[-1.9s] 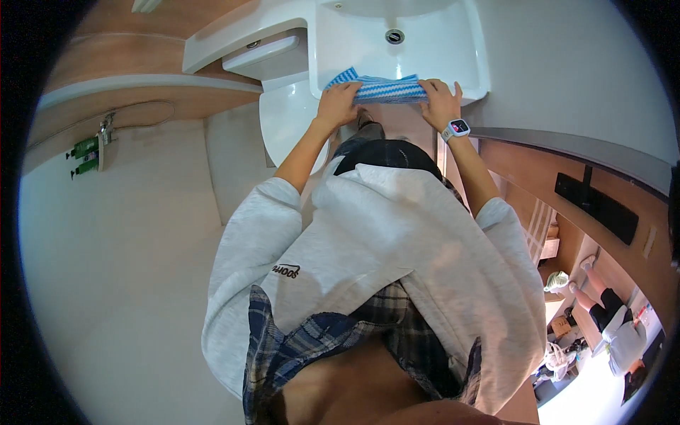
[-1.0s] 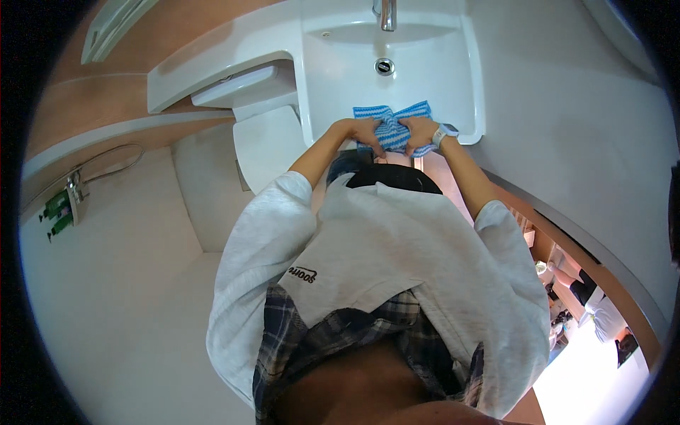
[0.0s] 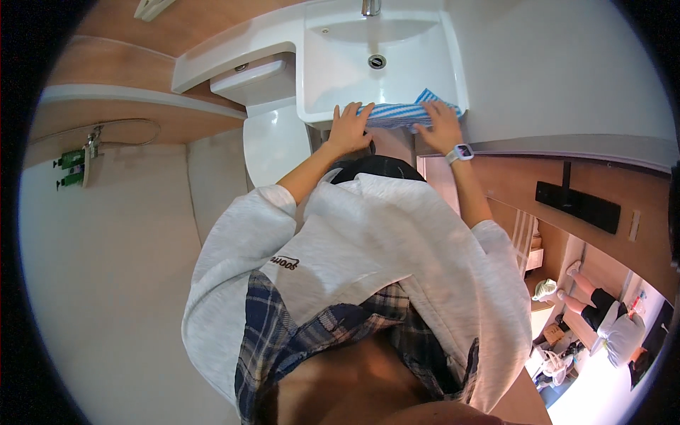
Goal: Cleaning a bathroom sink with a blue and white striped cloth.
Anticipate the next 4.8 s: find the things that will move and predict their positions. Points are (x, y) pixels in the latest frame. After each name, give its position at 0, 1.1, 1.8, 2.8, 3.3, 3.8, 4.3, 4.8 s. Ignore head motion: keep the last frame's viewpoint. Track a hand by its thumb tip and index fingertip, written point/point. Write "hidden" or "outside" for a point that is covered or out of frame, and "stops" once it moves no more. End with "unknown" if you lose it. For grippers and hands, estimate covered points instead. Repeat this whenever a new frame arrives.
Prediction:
blue and white striped cloth: (406, 113) (331, 108) (326, 60) (401, 112) (343, 106) (327, 55) (322, 83) (324, 101)
left hand: (371, 133)/(371, 102) (308, 133)/(298, 119) (308, 119)/(288, 101) (389, 140)/(391, 109) (316, 135)/(330, 110) (303, 68)/(319, 45) (307, 106)/(319, 86) (329, 142)/(320, 114)
right hand: (415, 124)/(422, 101) (307, 133)/(321, 100) (303, 65)/(332, 47) (413, 132)/(423, 108) (338, 139)/(346, 119) (299, 76)/(333, 55) (302, 115)/(330, 89) (334, 135)/(337, 115)

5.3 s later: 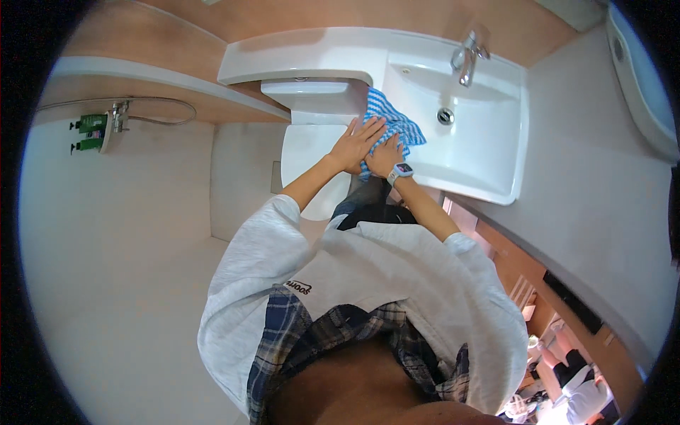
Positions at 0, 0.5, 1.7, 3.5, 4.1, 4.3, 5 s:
blue and white striped cloth: (388, 125) (375, 59) (323, 60) (414, 167) (429, 168) (416, 165) (488, 141)
left hand: (363, 160)/(384, 126) (342, 154)/(340, 127) (319, 189)/(316, 174) (394, 188)/(407, 167) (435, 185)/(439, 161) (426, 165)/(419, 159) (507, 135)/(494, 108)
right hand: (366, 153)/(384, 134) (356, 82)/(374, 57) (337, 82)/(330, 47) (444, 192)/(446, 172) (458, 260)/(470, 254) (443, 276)/(445, 276) (410, 308)/(410, 305)

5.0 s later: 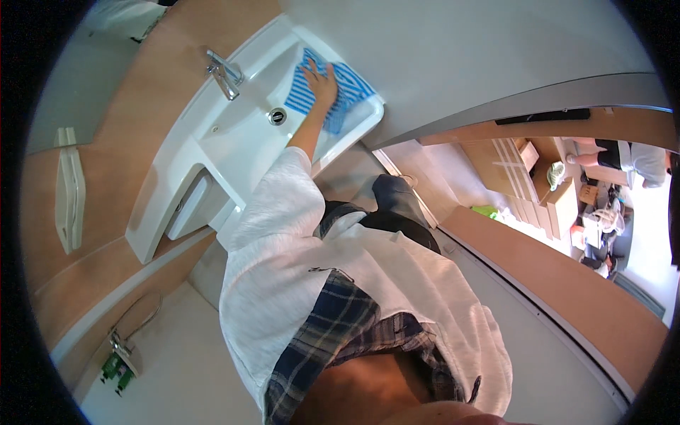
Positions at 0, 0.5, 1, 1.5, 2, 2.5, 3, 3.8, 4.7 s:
blue and white striped cloth: (329, 89) (352, 123) (283, 188) (319, 159) (341, 138) (276, 188) (334, 143) (332, 148) (248, 164)
left hand: (334, 68)/(306, 63) (375, 125)/(356, 108) (301, 210)/(291, 176) (308, 186)/(300, 170) (323, 184)/(314, 160) (271, 207)/(260, 187) (330, 190)/(322, 159) (337, 163)/(331, 137) (221, 164)/(235, 146)
right hand: (435, 255)/(434, 252) (433, 217)/(434, 214) (301, 186)/(280, 178) (353, 160)/(339, 135) (360, 158)/(356, 123) (295, 205)/(275, 195) (354, 150)/(341, 128) (365, 166)/(357, 141) (410, 229)/(411, 225)

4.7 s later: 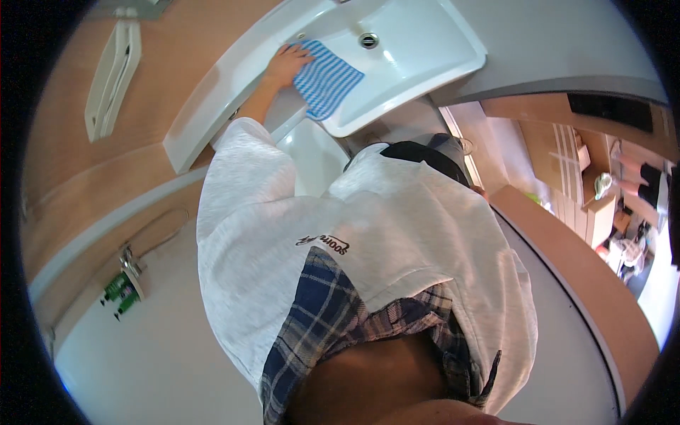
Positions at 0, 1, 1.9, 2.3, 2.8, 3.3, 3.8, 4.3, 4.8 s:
blue and white striped cloth: (324, 80) (440, 64) (323, 86) (324, 84) (341, 93) (444, 43) (334, 93) (361, 62) (424, 22)
left hand: (294, 73)/(313, 59) (470, 75)/(443, 53) (292, 86)/(311, 66) (312, 85)/(326, 71) (326, 117)/(359, 83) (425, 58)/(453, 50) (325, 111)/(324, 104) (382, 81)/(370, 64) (425, 40)/(429, 16)
right hand: (465, 190)/(466, 186) (473, 205)/(472, 203) (473, 181)/(470, 177) (468, 198)/(468, 194) (473, 195)/(473, 190) (469, 237)/(470, 232) (457, 188)/(458, 182) (454, 202)/(453, 196) (456, 234)/(458, 229)

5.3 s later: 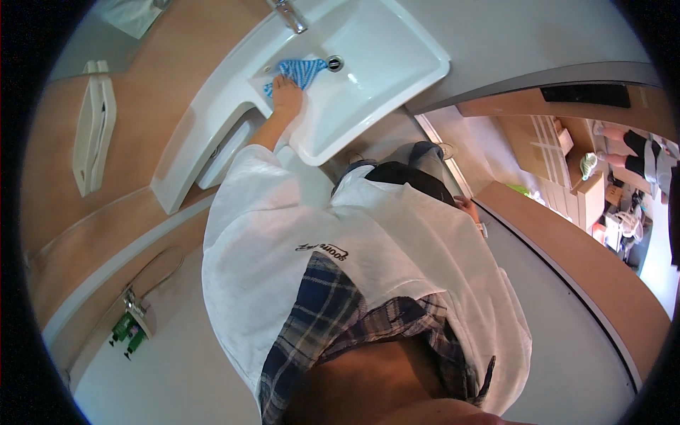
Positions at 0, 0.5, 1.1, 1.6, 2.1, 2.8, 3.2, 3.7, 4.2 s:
blue and white striped cloth: (296, 74) (360, 98) (386, 95) (331, 116) (349, 99) (371, 105) (370, 108) (377, 106) (379, 108)
left hand: (293, 91)/(287, 81) (361, 108)/(364, 100) (387, 118)/(379, 101) (339, 111)/(317, 98) (311, 108)/(307, 89) (345, 152)/(348, 139) (366, 175)/(363, 163) (389, 125)/(370, 103) (404, 129)/(392, 113)
right hand: (453, 203)/(451, 196) (439, 207)/(440, 202) (446, 217)/(446, 214) (377, 122)/(374, 103) (381, 81)/(369, 70) (435, 99)/(410, 87) (444, 117)/(433, 110) (397, 110)/(389, 100) (410, 121)/(397, 107)

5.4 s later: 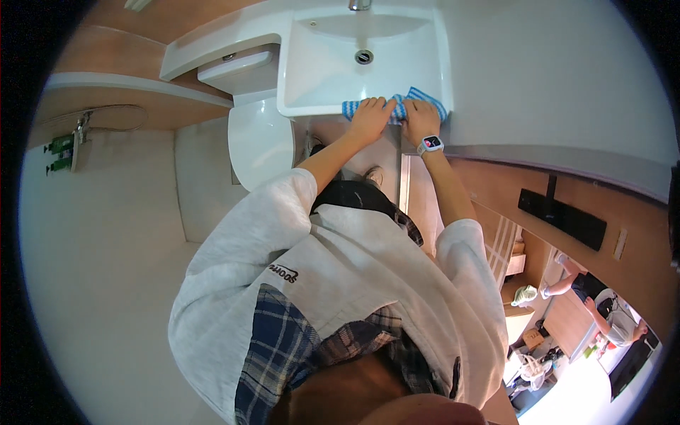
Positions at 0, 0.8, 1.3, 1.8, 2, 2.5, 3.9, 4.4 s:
blue and white striped cloth: (396, 108) (315, 103) (305, 64) (309, 102) (354, 110) (383, 110) (349, 106) (330, 107)
left hand: (382, 125)/(393, 102) (291, 107)/(304, 101) (296, 69)/(307, 58) (309, 129)/(310, 105) (350, 127)/(356, 101) (382, 132)/(390, 109) (354, 121)/(356, 107) (330, 134)/(329, 113)
right hand: (407, 118)/(404, 103) (295, 130)/(314, 99) (282, 82)/(308, 59) (323, 124)/(319, 101) (374, 126)/(372, 98) (396, 129)/(400, 117) (365, 121)/(367, 108) (333, 133)/(337, 118)

